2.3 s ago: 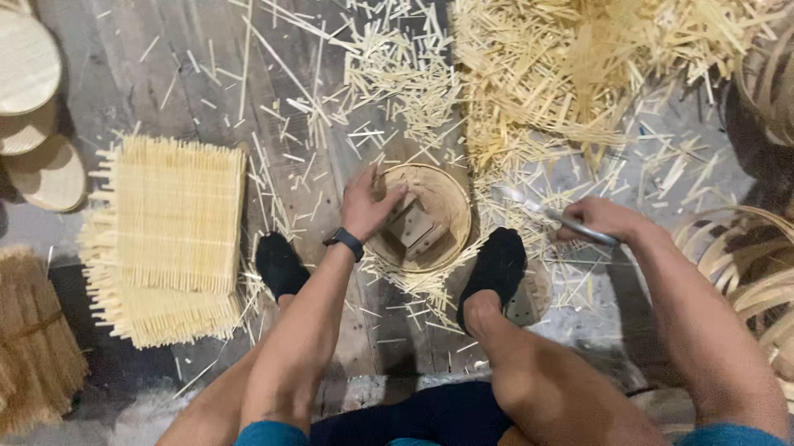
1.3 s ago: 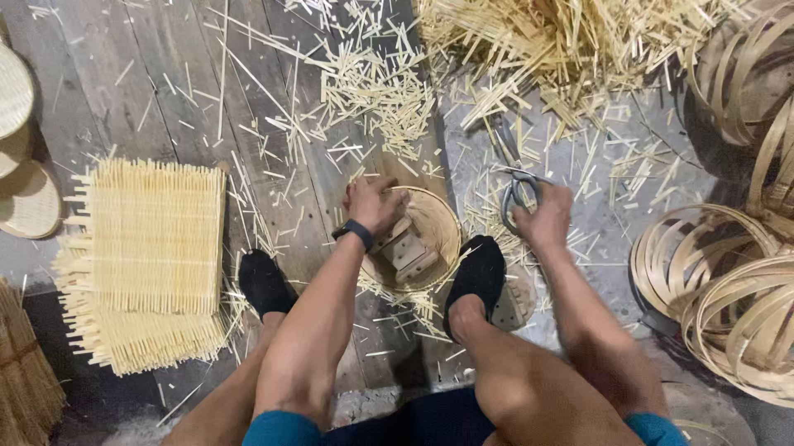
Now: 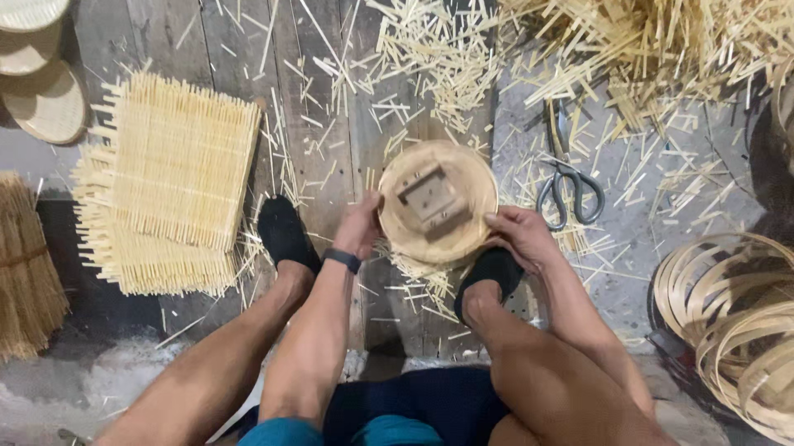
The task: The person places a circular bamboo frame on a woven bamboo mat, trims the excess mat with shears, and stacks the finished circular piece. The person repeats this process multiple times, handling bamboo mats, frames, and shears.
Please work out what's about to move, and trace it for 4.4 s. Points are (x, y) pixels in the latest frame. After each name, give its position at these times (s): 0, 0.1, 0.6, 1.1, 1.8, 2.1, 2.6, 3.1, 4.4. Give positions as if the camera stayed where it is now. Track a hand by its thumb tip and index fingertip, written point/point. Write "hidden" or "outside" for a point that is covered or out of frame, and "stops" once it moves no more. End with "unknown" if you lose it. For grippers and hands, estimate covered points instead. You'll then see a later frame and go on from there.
round wooden mold with handle: (437, 202) (437, 192) (436, 195) (461, 180) (506, 186) (496, 190) (435, 193) (427, 182) hidden
round woven bamboo tray: (437, 203) (437, 190) (436, 194) (453, 161) (395, 210) outside hidden hidden hidden
woven bamboo mat: (181, 161) (181, 161) (181, 161) (181, 161) (181, 161) (181, 161) (181, 161) (177, 158) (412, 179)
left hand: (384, 203)/(392, 201) (394, 218)/(402, 215) (395, 219)/(396, 209) (434, 171)/(427, 142) (349, 212)/(353, 215) (325, 120)/(334, 120) (380, 166)/(376, 159) (242, 192)/(231, 191) (395, 249)/(415, 241)
right hand: (488, 219)/(485, 224) (481, 220)/(478, 226) (478, 221)/(486, 218) (441, 230)/(476, 156) (502, 234)/(552, 170) (497, 237)/(543, 173) (482, 194)/(473, 193) (480, 198)/(474, 210) (501, 180)/(492, 175)

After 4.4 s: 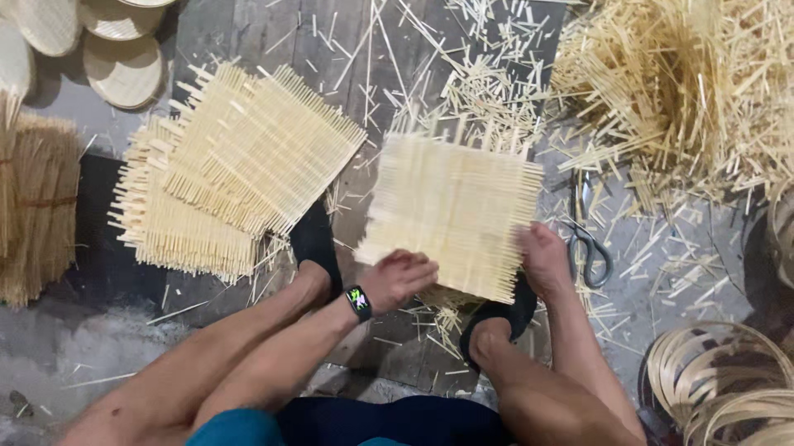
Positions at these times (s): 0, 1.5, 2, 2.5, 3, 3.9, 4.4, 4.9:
woven bamboo mat: (452, 213) (467, 221) stops
thin bamboo hoop frame: hidden hidden hidden (625, 357) (499, 290) (471, 209) (468, 212) (467, 217)
left hand: (416, 273)/(438, 270) (499, 318)/(520, 324) (507, 350)/(533, 354) (571, 316)/(591, 278) (439, 199)/(430, 227) (413, 198)/(411, 187) (413, 196)/(410, 187) (412, 201)/(409, 193)
right hand: (522, 232)/(512, 226) (556, 400)/(584, 385) (468, 325)/(477, 314) (703, 332)/(696, 317) (608, 236)/(599, 268) (530, 224)/(539, 209) (530, 226)/(535, 214) (528, 229)/(537, 219)

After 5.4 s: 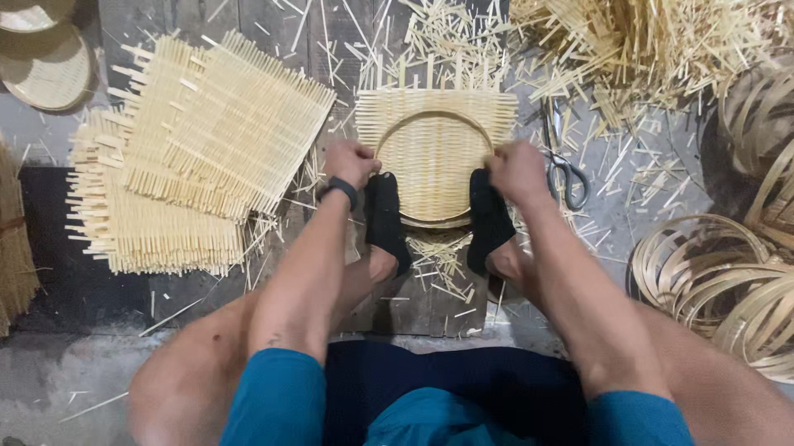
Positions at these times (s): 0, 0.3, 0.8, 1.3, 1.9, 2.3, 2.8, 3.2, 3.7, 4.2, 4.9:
metal shears: (555, 159) (555, 159) (555, 159) (555, 159) (555, 159) (555, 159) (555, 159) (538, 167) (534, 159) (535, 199) (504, 191)
round wooden mold with handle: hidden hidden hidden hidden hidden hidden hidden (435, 181) (432, 162) (432, 143) (452, 150)
woven bamboo mat: (434, 161) (436, 149) (433, 140) (433, 165) (441, 159) (429, 169) (451, 163) (440, 177) (435, 159) (436, 137) (455, 144)
thin bamboo hoop frame: (434, 167) (437, 157) (433, 145) (432, 168) (439, 164) (427, 172) (447, 162) (435, 181) (432, 162) (432, 141) (452, 148)
left hand: (380, 158)/(375, 149) (426, 103)/(424, 95) (422, 91)/(421, 93) (424, 106)/(417, 113) (412, 103)/(400, 97) (382, 136)/(381, 140) (454, 138)/(442, 104) (423, 219)/(444, 210) (447, 203)/(435, 134) (456, 171)/(423, 110) (479, 164)/(422, 126)
right hand: (479, 167)/(488, 150) (400, 212)/(405, 166) (438, 105)/(439, 92) (461, 110)/(461, 124) (431, 82)/(432, 109) (404, 104)/(430, 118) (658, 170)/(677, 165) (550, 211)/(560, 203) (532, 199)/(549, 184) (526, 219)/(541, 225) (505, 204)/(521, 208)

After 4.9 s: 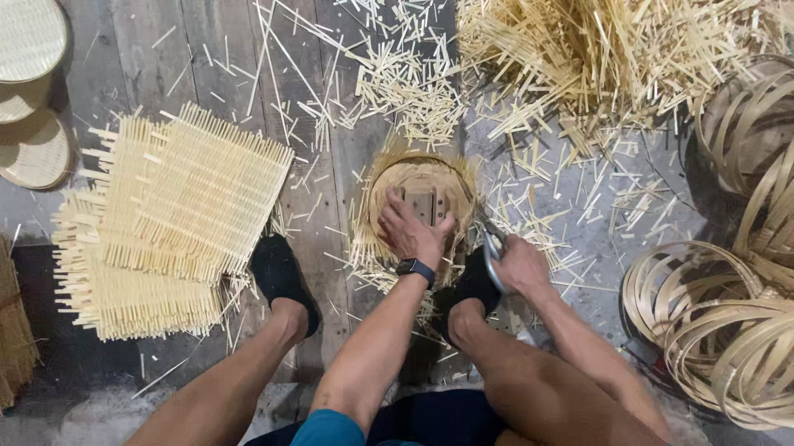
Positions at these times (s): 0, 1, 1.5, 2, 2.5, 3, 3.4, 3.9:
metal shears: (490, 233) (504, 208) (497, 200) (475, 193) (475, 195) (471, 194) (466, 187) (476, 197)
thin bamboo hoop frame: (421, 204) (424, 210) (421, 214) (419, 210) (416, 220) (412, 218) stops
left hand: (451, 217)/(387, 187) (441, 241)/(411, 181) (427, 252)/(424, 185) (444, 248)/(420, 182) (409, 244)/(437, 205) (410, 253)/(433, 215) (431, 243)/(425, 204) (429, 239)/(420, 201)
right hand: (488, 249)/(509, 249) (515, 219)/(528, 208) (504, 211)/(522, 195) (491, 209)/(509, 187) (496, 195)/(501, 186) (496, 197)/(501, 192) (490, 202)/(501, 183) (496, 199)/(505, 189)

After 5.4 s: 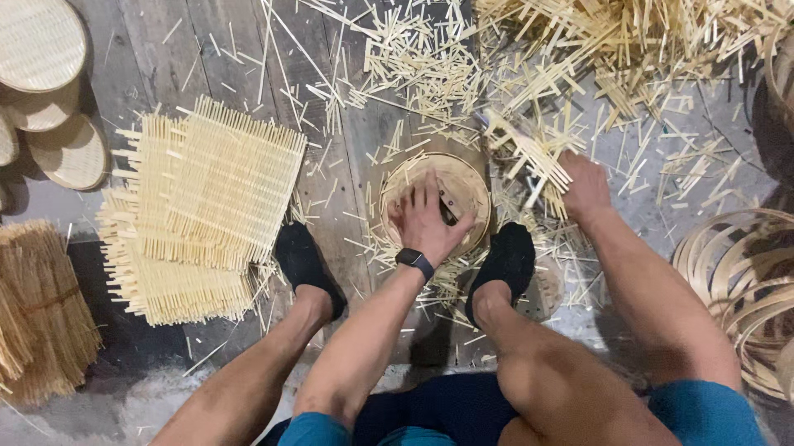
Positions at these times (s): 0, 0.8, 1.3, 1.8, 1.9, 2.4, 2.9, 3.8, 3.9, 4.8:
metal shears: (527, 146) (495, 178) (599, 151) (608, 158) stops
round wooden mold with handle: (435, 204) (437, 217) (443, 222) (445, 234) (446, 234) (441, 231) (441, 204) (439, 197) (441, 202) (501, 209)
woven bamboo mat: (435, 204) (438, 217) (443, 222) (446, 233) (447, 233) (439, 230) (438, 204) (429, 186) (431, 188) outside
thin bamboo hoop frame: (435, 204) (438, 217) (443, 222) (446, 233) (447, 233) (439, 230) (438, 204) (432, 188) (434, 190) outside
left hand: (475, 220)/(432, 168) (440, 266)/(474, 225) (455, 187)/(452, 167) (460, 183)/(452, 176) (461, 183)/(453, 175) (397, 217)/(393, 214) (399, 231)/(409, 227) (400, 203)/(397, 179) (400, 202)/(402, 182) (381, 162)/(388, 167)
right hand: (541, 181)/(547, 161) (533, 182)/(533, 165) (574, 187)/(626, 169) (484, 218)/(490, 221) (485, 218)/(491, 221) (487, 229)/(497, 226) (488, 228)/(484, 225) (432, 233)/(471, 160) (433, 234)/(474, 171) (536, 228)/(546, 181)

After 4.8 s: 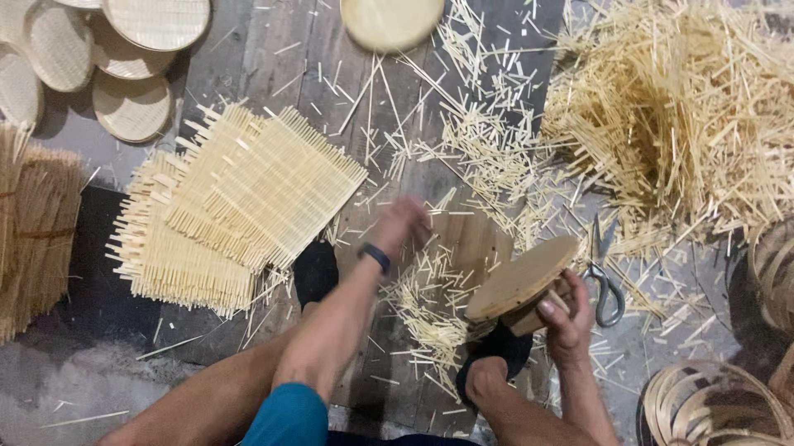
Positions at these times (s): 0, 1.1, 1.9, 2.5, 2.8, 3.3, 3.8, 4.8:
round wooden mold with handle: (522, 281) (437, 250) hidden hidden hidden hidden hidden hidden
woven bamboo mat: (391, 12) hidden hidden hidden outside outside outside hidden
woven bamboo mat: (285, 186) (329, 130) (442, 249) (466, 270) stops
thin bamboo hoop frame: (391, 12) hidden hidden hidden outside outside outside hidden
thin bamboo hoop frame: hidden hidden hidden hidden outside outside (615, 372) (468, 228)
left hand: (414, 207)/(417, 213) (338, 217)/(341, 193) (389, 246)/(387, 239) (345, 207)/(346, 203) (353, 209)/(353, 204) (379, 218)/(373, 202) (543, 268)/(556, 280) (408, 208)/(408, 210)
right hand: (549, 307)/(559, 270) (518, 264)/(506, 259) (489, 271)/(497, 262) outside outside outside outside/(754, 334) (529, 243)/(537, 239)

